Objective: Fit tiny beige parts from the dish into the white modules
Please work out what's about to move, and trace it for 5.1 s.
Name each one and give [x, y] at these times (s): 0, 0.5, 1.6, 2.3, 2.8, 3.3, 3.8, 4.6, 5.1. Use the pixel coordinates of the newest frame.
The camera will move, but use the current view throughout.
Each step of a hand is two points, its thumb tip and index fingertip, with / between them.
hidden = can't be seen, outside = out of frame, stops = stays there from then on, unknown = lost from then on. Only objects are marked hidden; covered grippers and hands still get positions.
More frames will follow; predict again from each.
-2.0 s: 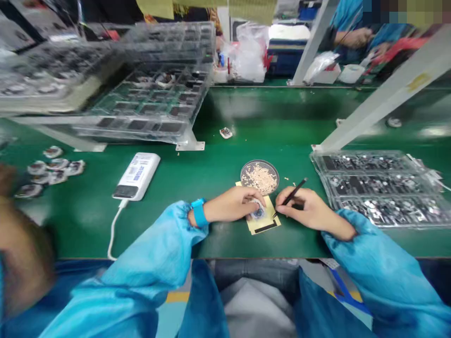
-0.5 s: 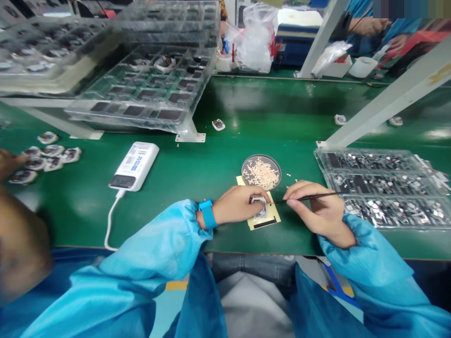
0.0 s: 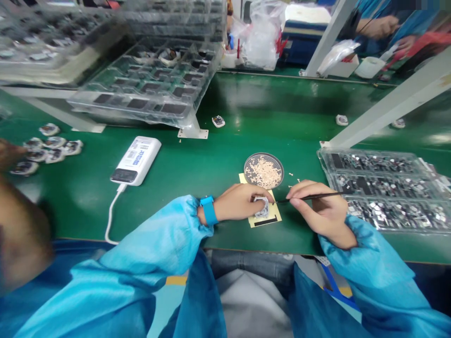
black tweezers: [311, 196] [305, 199] [306, 203] [291, 203] [291, 201] [341, 192] [357, 173] [283, 181] [286, 174]
white square module: [261, 206] [262, 206] [261, 205] [261, 204] [261, 205] [258, 201] [260, 194] [259, 177] [261, 173]
small dark screen panel: hidden hidden hidden hidden hidden hidden [346, 182] [260, 181] [262, 177]
left hand: [262, 203]/[273, 202] [263, 203]/[274, 201] [262, 211]/[274, 204] [262, 211]/[269, 207] [265, 212]/[271, 206] [261, 209]/[270, 203] [272, 193]/[266, 193] [256, 171]/[263, 166] [262, 184]/[266, 163]
right hand: [292, 201]/[295, 199] [282, 204]/[283, 202] [287, 213]/[288, 213] [270, 207]/[269, 205] [271, 207]/[271, 204] [336, 184]/[318, 195] [339, 184]/[350, 179] [264, 189]/[268, 190] [269, 176]/[273, 187]

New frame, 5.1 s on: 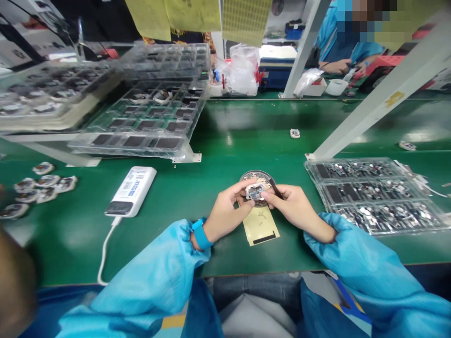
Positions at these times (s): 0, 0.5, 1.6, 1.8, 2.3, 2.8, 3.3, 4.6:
black tweezers: [277, 191] [277, 188] [277, 186] [274, 185] [286, 184] [274, 194] [280, 182] [297, 205]
white square module: [254, 192] [256, 193] [261, 193] [259, 192] [259, 194] [256, 195] [248, 167] [227, 147]
white square module: [295, 133] [295, 133] [295, 133] [295, 133] [295, 133] [295, 133] [295, 133] [246, 183]
left hand: [256, 203]/[258, 182] [259, 200]/[258, 183] [262, 198]/[263, 194] [261, 196]/[262, 192] [256, 196]/[259, 193] [255, 198]/[260, 193] [245, 168]/[246, 160] [249, 189]/[245, 180]
right hand: [261, 194]/[267, 204] [262, 193]/[268, 203] [258, 194]/[264, 196] [256, 192]/[261, 194] [271, 183]/[269, 186] [263, 197]/[261, 194] [270, 183]/[268, 184] [286, 214]/[286, 212]

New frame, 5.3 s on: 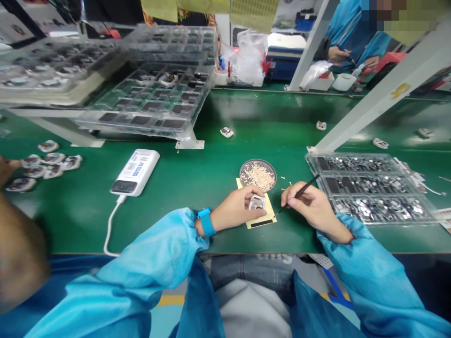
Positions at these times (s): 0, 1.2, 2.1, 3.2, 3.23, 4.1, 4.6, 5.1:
black tweezers: [299, 193] [293, 203] [293, 199] [366, 191] [359, 185] [271, 182] [271, 179] [274, 179]
white square module: [256, 204] [258, 204] [258, 203] [254, 202] [253, 202] [251, 184] [254, 184] [255, 184]
left hand: [268, 214]/[263, 199] [262, 203]/[263, 198] [262, 198]/[266, 192] [262, 200]/[258, 197] [262, 200]/[259, 196] [257, 192]/[257, 175] stops
right hand: [287, 200]/[289, 200] [273, 206]/[273, 204] [276, 204]/[278, 201] [338, 194]/[349, 197] [330, 193]/[341, 195] [257, 187]/[262, 196] [258, 185]/[264, 198] [258, 187]/[264, 183]

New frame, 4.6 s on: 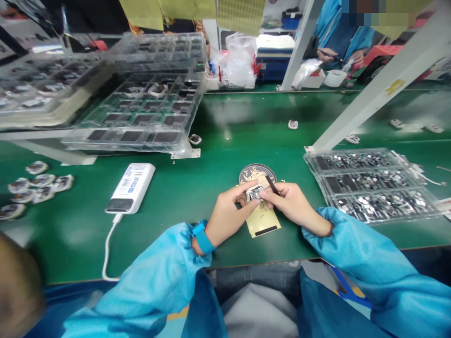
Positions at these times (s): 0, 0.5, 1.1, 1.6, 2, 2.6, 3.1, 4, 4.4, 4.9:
black tweezers: [272, 185] [275, 185] [276, 183] [272, 178] [277, 186] [271, 192] [271, 193] [281, 175] [293, 170] [290, 192]
white square module: [255, 193] [255, 194] [257, 192] [254, 187] [253, 192] [251, 192] [250, 193] hidden hidden [219, 146]
white square module: [292, 124] [292, 124] [292, 124] [292, 124] [292, 124] [292, 124] [292, 124] [292, 124] [281, 118] [278, 154]
left hand: [258, 201]/[257, 182] [259, 200]/[259, 182] [260, 196]/[263, 187] [261, 191]/[262, 183] [254, 194]/[261, 187] [252, 195]/[260, 187] [253, 196]/[259, 188] [242, 139]/[237, 129] [273, 131]/[271, 116] [263, 169]/[256, 148]
right hand: [259, 193]/[267, 205] [259, 195]/[265, 190] [256, 192]/[261, 192] [255, 189]/[259, 188] [263, 193]/[263, 190] [261, 196]/[257, 192] [262, 194]/[257, 192] [275, 174]/[271, 175] [285, 168]/[288, 182] [277, 199]/[274, 200]

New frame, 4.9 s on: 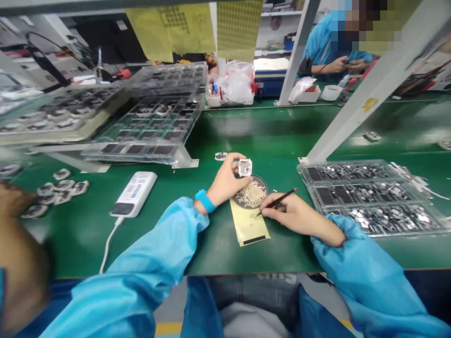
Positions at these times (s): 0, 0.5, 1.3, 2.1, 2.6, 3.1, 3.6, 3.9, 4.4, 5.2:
black tweezers: [276, 202] [273, 214] [270, 213] [276, 217] [279, 215] [279, 211] [372, 210] [352, 212] [280, 200] [262, 193]
white square module: [245, 167] [235, 221] [233, 221] [233, 219] [235, 217] [237, 216] [245, 225] [240, 222] [236, 216] [237, 200]
small dark screen panel: hidden hidden hidden hidden hidden hidden hidden [340, 223] [262, 206] [241, 203]
left hand: [253, 180]/[246, 160] [254, 216]/[248, 210] [246, 218]/[246, 213] [244, 216]/[244, 211] [246, 214]/[245, 209] [245, 211]/[244, 208] [251, 227]/[245, 214] [253, 223]/[251, 214] [246, 205]/[246, 208] [235, 196]/[241, 193]
right hand: [263, 209]/[261, 210] [261, 228]/[264, 223] [261, 219]/[266, 215] [260, 220]/[260, 216] [261, 219]/[263, 214] [259, 218]/[265, 214] [349, 209]/[346, 214] [337, 226]/[348, 220] [260, 208]/[262, 199] [246, 203]/[251, 208]

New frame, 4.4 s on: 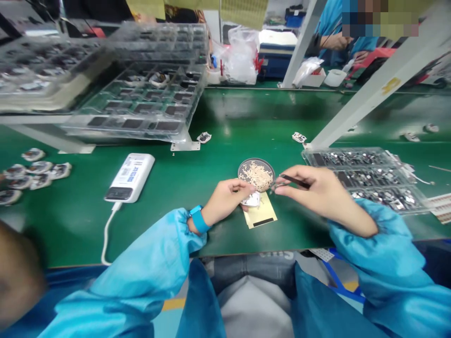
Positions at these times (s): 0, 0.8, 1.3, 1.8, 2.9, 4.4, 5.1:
black tweezers: [295, 181] [274, 176] [273, 174] [269, 178] [269, 182] [276, 160] [290, 187]
white square module: [251, 197] [251, 184] [252, 185] [254, 186] [250, 184] [223, 132] [223, 132]
white square module: [299, 137] [299, 137] [299, 137] [299, 137] [299, 137] [299, 137] [260, 131]
small dark screen panel: [276, 188] [252, 186] [253, 186] hidden hidden hidden hidden
left hand: [257, 188]/[255, 191] [247, 178]/[251, 176] [255, 190]/[253, 175] [257, 190]/[255, 179] [252, 187]/[257, 181] [253, 135]/[249, 136] [256, 142]/[250, 133]
right hand: [275, 190]/[276, 181] [257, 185]/[260, 191] [257, 183]/[262, 187] [252, 187]/[255, 186] [260, 186]/[259, 183] [273, 166]/[277, 175] [282, 188]/[282, 189]

